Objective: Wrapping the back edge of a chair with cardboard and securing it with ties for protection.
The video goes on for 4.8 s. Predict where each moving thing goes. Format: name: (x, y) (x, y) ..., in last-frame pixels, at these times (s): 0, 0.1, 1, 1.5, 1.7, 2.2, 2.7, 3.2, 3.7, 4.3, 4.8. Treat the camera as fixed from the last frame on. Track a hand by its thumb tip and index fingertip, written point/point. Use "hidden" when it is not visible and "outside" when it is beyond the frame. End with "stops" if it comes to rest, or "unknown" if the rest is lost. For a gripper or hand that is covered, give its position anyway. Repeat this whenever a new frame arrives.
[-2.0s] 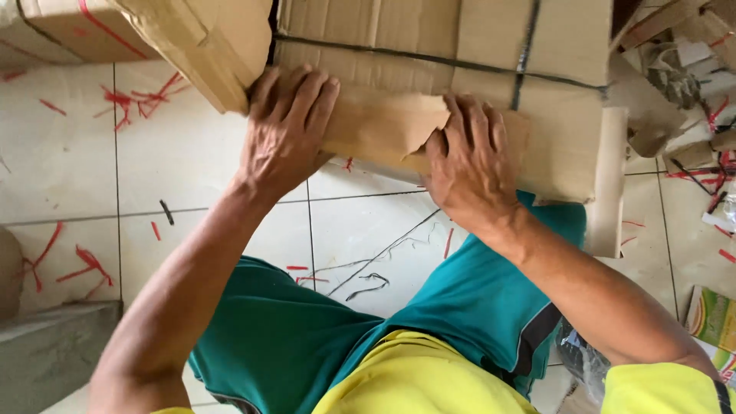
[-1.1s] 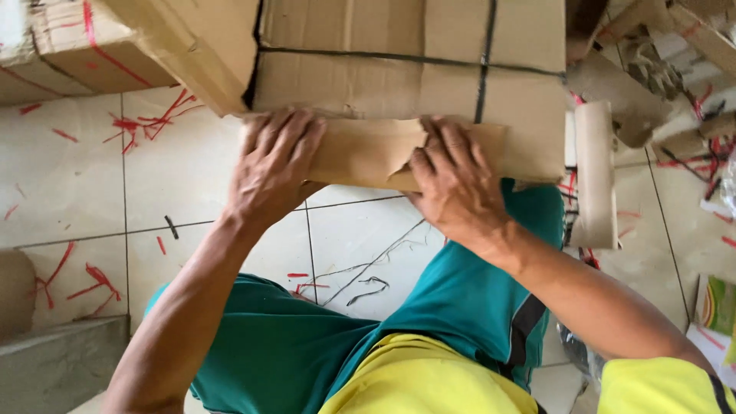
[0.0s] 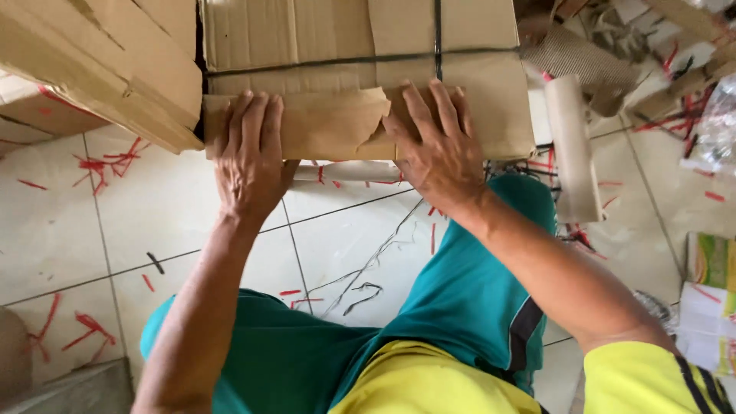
folded brown cardboard sheet: (333, 124) (330, 124) (320, 142) (330, 137) (329, 121) (316, 122) (323, 130) (336, 124) (336, 106) (339, 87) (323, 94)
left hand: (300, 134)/(279, 97) (301, 151)/(274, 115) (229, 171)/(235, 173) (370, 173)/(377, 88) (366, 154)/(390, 83) (353, 149)/(371, 86) (377, 126)/(376, 93) (281, 146)/(276, 117) (281, 133)/(276, 103) (290, 119)/(283, 76) (276, 143)/(244, 103)
right hand: (401, 144)/(386, 113) (400, 144)/(385, 113) (389, 136)/(389, 113) (372, 164)/(369, 122) (429, 139)/(448, 92) (430, 142)/(441, 104) (403, 123)/(394, 84) (406, 112)/(396, 79) (401, 91)/(395, 61) (402, 102)/(401, 61) (476, 262)/(476, 248)

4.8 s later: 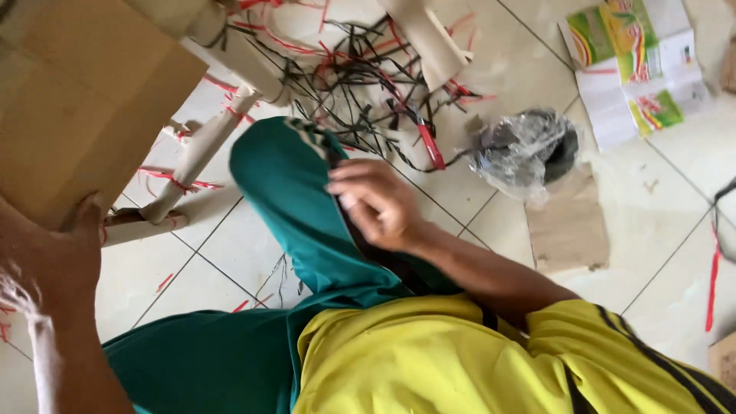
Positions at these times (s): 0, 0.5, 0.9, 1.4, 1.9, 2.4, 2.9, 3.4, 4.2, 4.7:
folded brown cardboard sheet: (98, 121) (89, 156) stops
black plastic tie string: (462, 154) (462, 154) (399, 67) (287, 50) (53, 171) (67, 207) (79, 221) (133, 218) (143, 211) (148, 215)
left hand: (94, 200)/(2, 187) (170, 236)/(102, 207) (277, 203)/(233, 156) (74, 186)/(96, 208) outside/(13, 224) (53, 274)/(59, 248) (48, 290)/(78, 257) (142, 269)/(148, 268) (111, 265)/(116, 267) (170, 249)/(163, 243)
right hand: (348, 196)/(335, 185) (412, 181)/(419, 170) (423, 105)/(409, 123) outside (170, 254)/(141, 223) (159, 281)/(179, 294) (174, 296)/(173, 295) (138, 230)/(151, 234) (138, 198)/(145, 206) (147, 219)/(153, 222)

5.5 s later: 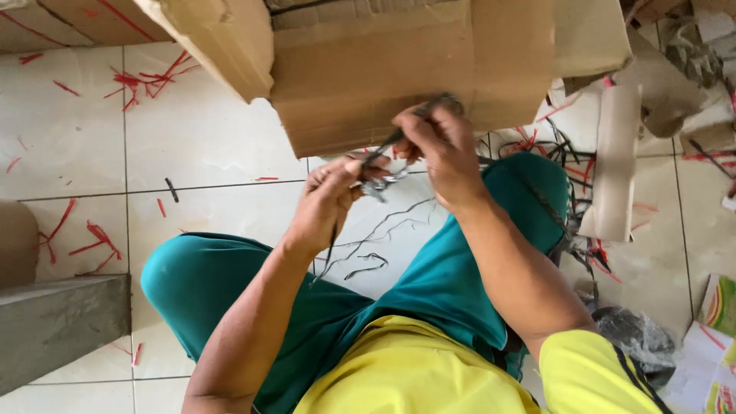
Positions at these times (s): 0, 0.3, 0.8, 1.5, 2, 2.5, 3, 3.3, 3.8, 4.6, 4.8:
black plastic tie string: (391, 140) (358, 167) (376, 189) (384, 190) (391, 193) (384, 197) (371, 202) (389, 199) (375, 139) (299, 115) (297, 136)
red utility knife: hidden (587, 269) (572, 252) (562, 241) (537, 167) (444, 187) (664, 151) (582, 210) (539, 271) hidden hidden
left hand: (361, 164)/(372, 172) (328, 164)/(341, 170) (320, 137)/(330, 138) (338, 141)/(349, 154) (363, 144)/(370, 155) (377, 159)/(383, 174) (341, 147)/(348, 163) (350, 146)/(368, 135) (343, 115)/(293, 41) (303, 115)/(295, 84) (303, 130)/(306, 112)
right hand: (402, 116)/(399, 124) (402, 131)/(394, 145) (549, 189)/(538, 193) (547, 253)/(558, 250) (524, 189)/(537, 182) (436, 198)/(454, 185) (620, 179)/(613, 189) (571, 217)/(581, 225) (586, 203)/(590, 199) (409, 204)/(409, 178) (458, 197)/(466, 188)

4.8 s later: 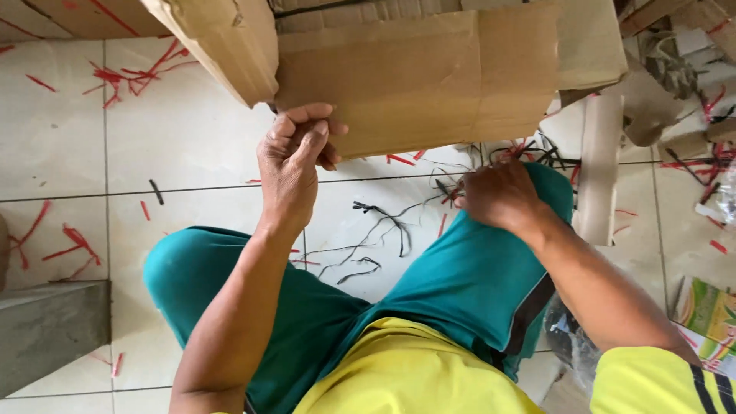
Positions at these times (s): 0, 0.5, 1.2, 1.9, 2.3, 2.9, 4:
black plastic tie string: (316, 132) (375, 123) (369, 145) (375, 146) (375, 139) (373, 148) (399, 301)
left hand: (323, 126)/(327, 108) (419, 185)/(423, 179) (399, 169)/(402, 179) (403, 173)/(406, 175) (405, 175)/(406, 176) (406, 183)/(406, 186) (161, 219)/(153, 223)
right hand: (463, 196)/(471, 188) (426, 173)/(423, 173) (423, 184)/(417, 184) (425, 171)/(425, 170) (424, 174)/(421, 173) (418, 173)/(417, 177) (628, 179)/(639, 134)

